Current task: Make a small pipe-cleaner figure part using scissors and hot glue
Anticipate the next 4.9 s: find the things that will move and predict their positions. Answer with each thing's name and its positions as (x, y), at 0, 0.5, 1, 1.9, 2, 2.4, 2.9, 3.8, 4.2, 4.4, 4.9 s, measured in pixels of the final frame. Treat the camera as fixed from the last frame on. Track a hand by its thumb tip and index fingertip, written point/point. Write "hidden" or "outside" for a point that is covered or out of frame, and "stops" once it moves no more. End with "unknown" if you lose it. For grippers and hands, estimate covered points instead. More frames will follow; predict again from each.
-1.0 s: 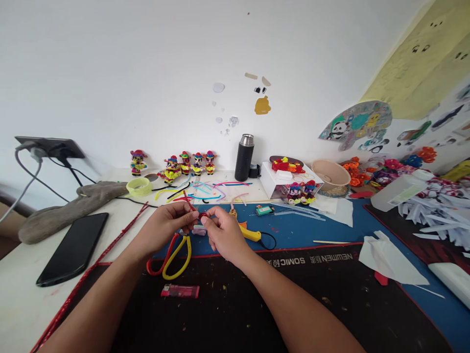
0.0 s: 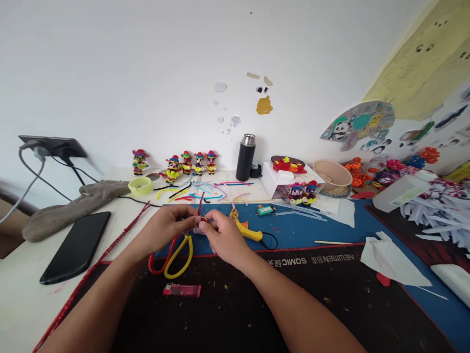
short red pipe cleaner: (200, 211) (201, 208) (200, 209) (199, 209) (198, 209) (199, 209) (198, 211) (199, 217) (198, 218) (209, 218) (208, 221)
left hand: (207, 217)/(198, 226) (207, 210)/(202, 215) (210, 214)/(207, 218) (211, 213)/(203, 220) (211, 213)/(202, 220) (210, 215)/(201, 222) (209, 214)/(201, 222) (202, 219)/(201, 228) (201, 220)/(197, 229) (204, 232)/(205, 237) (208, 224)/(206, 229)
right hand: (199, 223)/(202, 226) (203, 214)/(207, 218) (207, 213)/(210, 217) (204, 213)/(209, 218) (204, 213)/(208, 218) (205, 213)/(210, 217) (205, 214)/(208, 219) (204, 223)/(206, 227) (206, 214)/(206, 215) (203, 219)/(205, 220) (211, 207)/(219, 216)

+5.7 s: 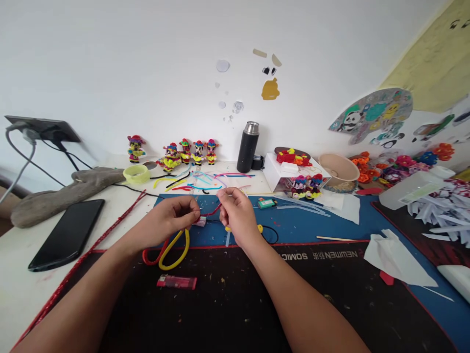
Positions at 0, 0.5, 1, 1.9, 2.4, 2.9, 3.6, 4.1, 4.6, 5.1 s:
short red pipe cleaner: (211, 213) (198, 210) (199, 208) (197, 208) (200, 206) (198, 212) (193, 200) stops
left hand: (202, 212)/(194, 220) (203, 213)/(194, 222) (203, 203)/(196, 216) (205, 200)/(196, 215) (203, 205)/(196, 216) (201, 211)/(196, 216) (194, 200)/(189, 206) (198, 199)/(191, 205) stops
right hand: (217, 189)/(219, 197) (197, 205)/(203, 212) (198, 204)/(203, 209) (198, 206)/(202, 214) (201, 203)/(206, 212) (198, 208)/(200, 215) (200, 206)/(201, 214) (202, 204)/(202, 213) (202, 206)/(201, 213) (198, 209)/(200, 217)

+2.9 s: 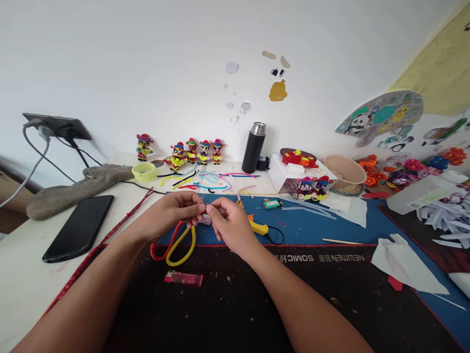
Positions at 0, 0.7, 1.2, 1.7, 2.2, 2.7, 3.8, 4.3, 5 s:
short red pipe cleaner: (206, 210) (201, 199) (204, 199) (204, 198) (203, 201) (204, 200) (203, 200) (204, 207) (204, 199)
left hand: (210, 209)/(204, 214) (203, 198)/(197, 204) (207, 197)/(199, 203) (206, 195)/(198, 201) (207, 196)/(198, 202) (205, 199)/(198, 206) (201, 192)/(201, 205) (209, 206)/(202, 214) (204, 198)/(200, 202)

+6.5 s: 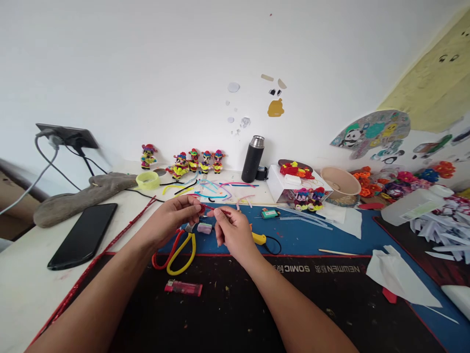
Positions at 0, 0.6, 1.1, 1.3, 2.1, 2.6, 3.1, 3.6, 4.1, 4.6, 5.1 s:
short red pipe cleaner: (205, 209) (204, 211) (222, 193) (218, 196) (216, 198) (214, 199) (212, 200) (214, 200) (214, 199) (212, 201) (211, 202)
small pale pink roll: (204, 228) (204, 228) (205, 228) (205, 227) (200, 202) (202, 205) (198, 201) (202, 204) (199, 202) (205, 204) (206, 206)
left hand: (204, 207)/(199, 210) (205, 205)/(204, 208) (211, 228)/(214, 224) (209, 229)/(213, 227) (203, 201)/(205, 198) (203, 203)/(206, 198) (196, 197)/(201, 198) (200, 200)/(200, 198) (200, 202)/(200, 196) (205, 210)/(203, 202) (205, 210)/(203, 203)
right hand: (214, 206)/(207, 216) (208, 215)/(207, 223) (229, 197)/(224, 207) (224, 200)/(220, 210) (223, 201)/(218, 211) (221, 202)/(216, 212) (219, 203)/(215, 214) (220, 202)/(215, 213) (221, 202)/(216, 212) (220, 202)/(215, 214) (218, 204)/(212, 215)

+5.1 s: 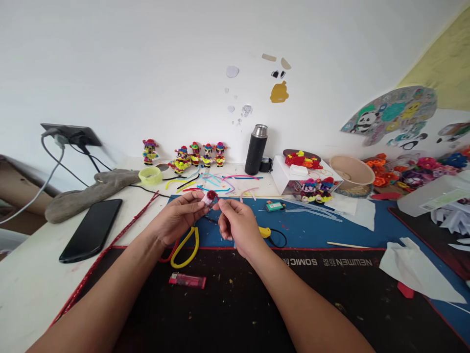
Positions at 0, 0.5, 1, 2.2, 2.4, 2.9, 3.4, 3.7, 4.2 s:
small pale pink roll: (206, 199) (206, 199) (204, 199) (203, 199) (203, 199) (212, 216) (208, 211) (200, 200) (208, 229)
left hand: (206, 203)/(204, 197) (206, 203)/(204, 196) (204, 202)/(202, 193) (203, 202)/(201, 194) (203, 200)/(201, 194) (216, 216)/(212, 215) (213, 213)/(210, 211) (206, 200)/(202, 200) (211, 228)/(215, 225)

